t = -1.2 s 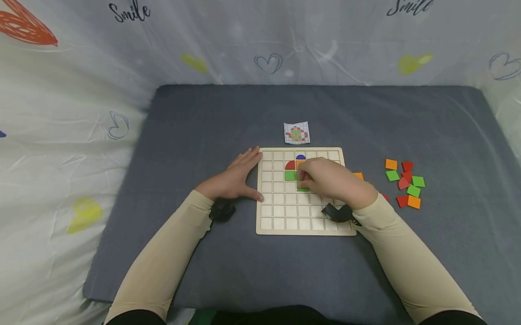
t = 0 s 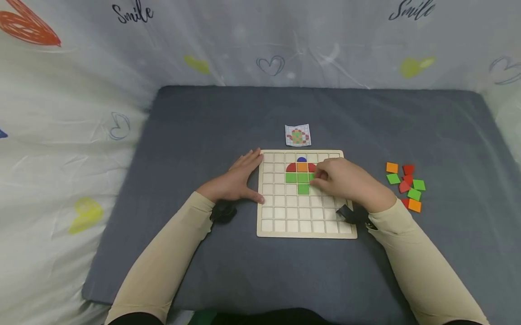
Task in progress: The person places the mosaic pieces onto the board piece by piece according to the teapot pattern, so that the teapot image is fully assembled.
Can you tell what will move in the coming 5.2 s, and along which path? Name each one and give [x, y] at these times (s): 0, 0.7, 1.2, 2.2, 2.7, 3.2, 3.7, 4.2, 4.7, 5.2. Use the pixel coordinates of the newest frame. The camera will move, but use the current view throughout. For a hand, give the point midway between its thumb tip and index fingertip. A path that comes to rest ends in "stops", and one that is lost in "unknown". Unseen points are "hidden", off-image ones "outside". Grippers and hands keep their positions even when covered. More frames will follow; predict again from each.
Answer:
orange square tile: [356, 193] [356, 193] [356, 191] [326, 186] [315, 188] stops
orange square tile: hidden hidden hidden hidden hidden hidden hidden [359, 179] [354, 178] [343, 174]
right hand: [312, 184] [346, 187] [352, 193] [326, 189] [315, 189] [315, 191] [334, 178] [354, 179] [352, 179] [343, 176]

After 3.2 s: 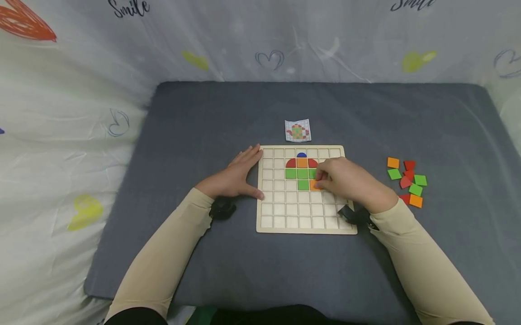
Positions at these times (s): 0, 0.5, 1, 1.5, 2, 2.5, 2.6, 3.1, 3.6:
orange square tile: hidden hidden [359, 175] [354, 174] [343, 170] [300, 178] [292, 180] [290, 183] [289, 184]
right hand: [315, 187] [334, 174] [354, 175] [353, 175] [343, 173] [300, 178] [293, 179] [289, 184] [289, 186]

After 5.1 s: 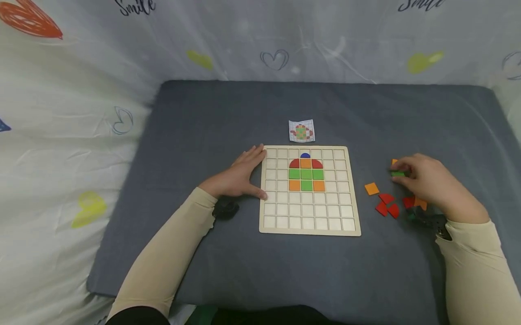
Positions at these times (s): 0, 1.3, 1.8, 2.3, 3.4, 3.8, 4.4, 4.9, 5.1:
green square tile: [398, 174] [352, 183] [321, 196] stops
orange square tile: [395, 162] [395, 162] [395, 162] [395, 162] [397, 164] [391, 166] [363, 168] [328, 181] [317, 186]
right hand: [390, 176] [354, 185] [322, 198] [318, 198] [392, 161] [388, 167] [362, 168] [330, 182] [319, 188]

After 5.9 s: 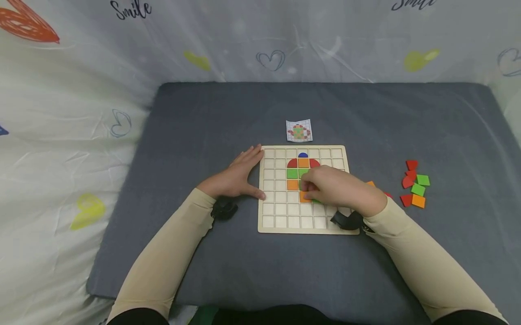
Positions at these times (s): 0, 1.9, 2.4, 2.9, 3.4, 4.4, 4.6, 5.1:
green square tile: [423, 180] [421, 178] [411, 176] [400, 173] [390, 171] [307, 182] [297, 185] [292, 196]
right hand: [304, 197] [422, 175] unknown

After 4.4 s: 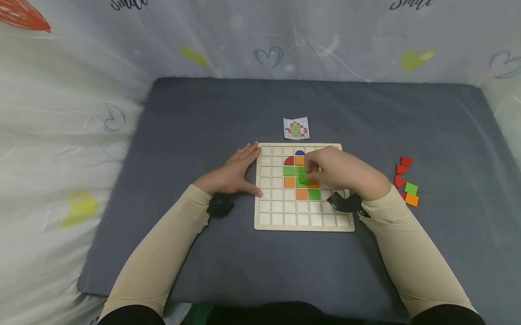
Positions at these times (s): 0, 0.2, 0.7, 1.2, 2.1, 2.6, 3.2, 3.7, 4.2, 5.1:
green square tile: [304, 180] [295, 182] [289, 194] stops
orange square tile: [365, 185] [365, 185] [365, 185] [365, 185] [365, 185] [365, 185] [365, 185] [361, 189] [342, 188] [315, 207]
right hand: [307, 178] [297, 182] [291, 191] [295, 193] [331, 185] [372, 181] [368, 185] [361, 190] [344, 190] [315, 208]

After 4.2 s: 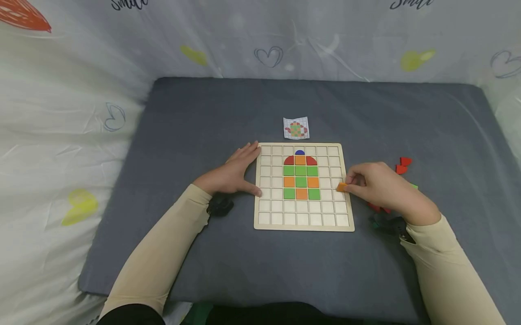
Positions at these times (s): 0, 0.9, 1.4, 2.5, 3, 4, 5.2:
orange square tile: [342, 188] [315, 207] [315, 207] [315, 207] [315, 207] [315, 207] hidden
green square tile: [414, 187] [414, 187] [414, 187] hidden [409, 187] [369, 187] [303, 206]
right hand: [344, 190] [315, 208] [317, 209] [401, 188] [411, 189] [371, 189] [304, 207]

